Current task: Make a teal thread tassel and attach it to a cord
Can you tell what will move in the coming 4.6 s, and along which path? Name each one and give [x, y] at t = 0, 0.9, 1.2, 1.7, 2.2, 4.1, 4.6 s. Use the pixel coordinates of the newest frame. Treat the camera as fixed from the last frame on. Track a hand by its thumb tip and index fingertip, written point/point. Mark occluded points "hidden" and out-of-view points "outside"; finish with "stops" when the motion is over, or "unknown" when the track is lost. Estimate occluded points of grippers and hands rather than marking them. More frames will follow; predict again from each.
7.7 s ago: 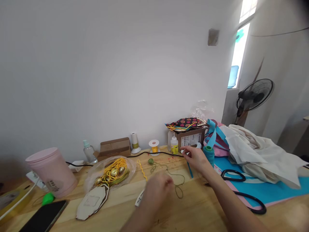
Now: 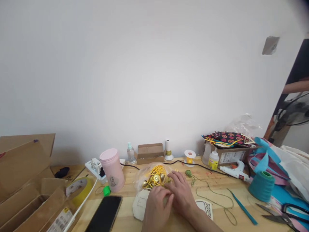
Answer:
left hand: [171, 195]/[172, 197] [156, 186]/[157, 183] [155, 196]/[146, 187] [149, 205]/[148, 189] [150, 189]/[147, 192] [160, 192]/[154, 191] [156, 190]/[152, 189]
right hand: [169, 190]/[164, 186] [173, 187]/[172, 186] [173, 188]/[171, 188] [176, 188]/[173, 186] [175, 183]/[179, 193] [195, 191]/[201, 202] [224, 170]/[226, 181]

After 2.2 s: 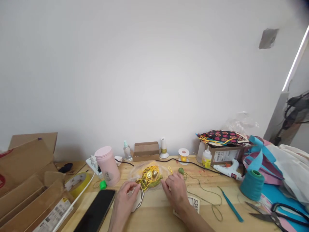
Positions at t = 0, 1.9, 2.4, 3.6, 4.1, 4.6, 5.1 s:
thin olive green cord: [208, 195] [209, 193] [205, 192] [189, 187] [186, 180] [185, 189] [187, 187]
left hand: [139, 184]/[138, 186] [147, 187]/[144, 186] [145, 185]/[142, 184] [189, 191]/[191, 201] [178, 184]/[178, 190] [184, 192]/[184, 200] [183, 192]/[185, 197]
right hand: [164, 179]/[166, 189] [182, 187]/[188, 198] [212, 168]/[213, 179] [193, 188]/[193, 190] [199, 178]/[193, 171] [190, 185]/[194, 197] [182, 197]/[179, 197]

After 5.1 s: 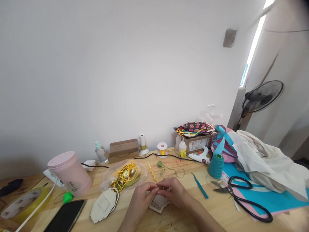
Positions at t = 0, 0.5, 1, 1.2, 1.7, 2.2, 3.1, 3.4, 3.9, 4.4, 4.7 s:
fan-shaped wooden ornament with yellow cord: [159, 202] [159, 202] [162, 194] [158, 188] [155, 181] [155, 181] [154, 180] [156, 181] [156, 178] [144, 172] [146, 172]
thin olive green cord: [164, 180] [164, 184] [166, 173] [164, 177] [163, 177] [162, 178] [162, 175] [163, 175] [160, 184] [158, 176] [155, 185]
left hand: [157, 187]/[160, 191] [161, 192]/[161, 194] [157, 201]/[158, 183] [155, 194]/[154, 176] [154, 188]/[152, 172] [154, 187]/[152, 172] [154, 184]/[149, 171] [155, 185]/[150, 172] [154, 184]/[146, 170] [143, 181]/[135, 171] [145, 183]/[138, 174]
right hand: [156, 192]/[154, 192] [163, 181]/[161, 184] [167, 174]/[166, 176] [163, 181]/[161, 183] [162, 182]/[161, 185] [161, 183]/[159, 185] [161, 184]/[158, 182] [160, 185]/[158, 184] [162, 184]/[158, 184] [165, 180]/[162, 182] [159, 186]/[157, 187]

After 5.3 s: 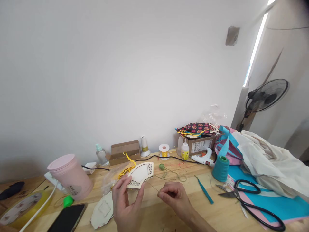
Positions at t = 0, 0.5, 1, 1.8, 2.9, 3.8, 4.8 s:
fan-shaped wooden ornament with yellow cord: [140, 175] [151, 177] [158, 178] [149, 179] [156, 222] stops
thin olive green cord: [158, 187] [166, 187] [170, 193] [164, 185] [167, 192] [168, 188] [165, 191]
left hand: [141, 185]/[131, 177] [148, 191]/[144, 183] [156, 184]/[153, 175] [152, 185]/[149, 179] unknown
right hand: [159, 193]/[159, 201] [170, 175]/[164, 181] [168, 178]/[165, 182] [165, 185]/[164, 193] [169, 195]/[167, 200] [171, 179]/[171, 184] [167, 192]/[165, 192]

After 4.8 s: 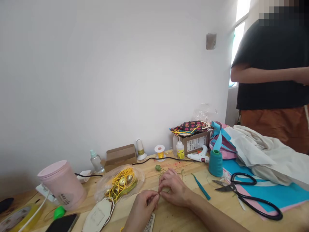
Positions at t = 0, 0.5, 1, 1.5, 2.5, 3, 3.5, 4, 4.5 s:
fan-shaped wooden ornament with yellow cord: [151, 222] [151, 222] [151, 222] [147, 222] [145, 227] stops
left hand: [159, 193]/[161, 201] [159, 194]/[161, 201] [160, 194]/[161, 200] [155, 188]/[157, 188] [159, 197]/[159, 207] [158, 199]/[159, 206] [159, 197]/[159, 206] [155, 192]/[156, 200] [155, 191]/[157, 196]
right hand: [161, 192]/[160, 192] [164, 190]/[162, 192] [166, 190]/[164, 191] [169, 188]/[166, 191] [163, 195]/[160, 195] [168, 190]/[165, 192] [164, 194]/[158, 190] [166, 186]/[166, 188] [166, 182]/[168, 189]

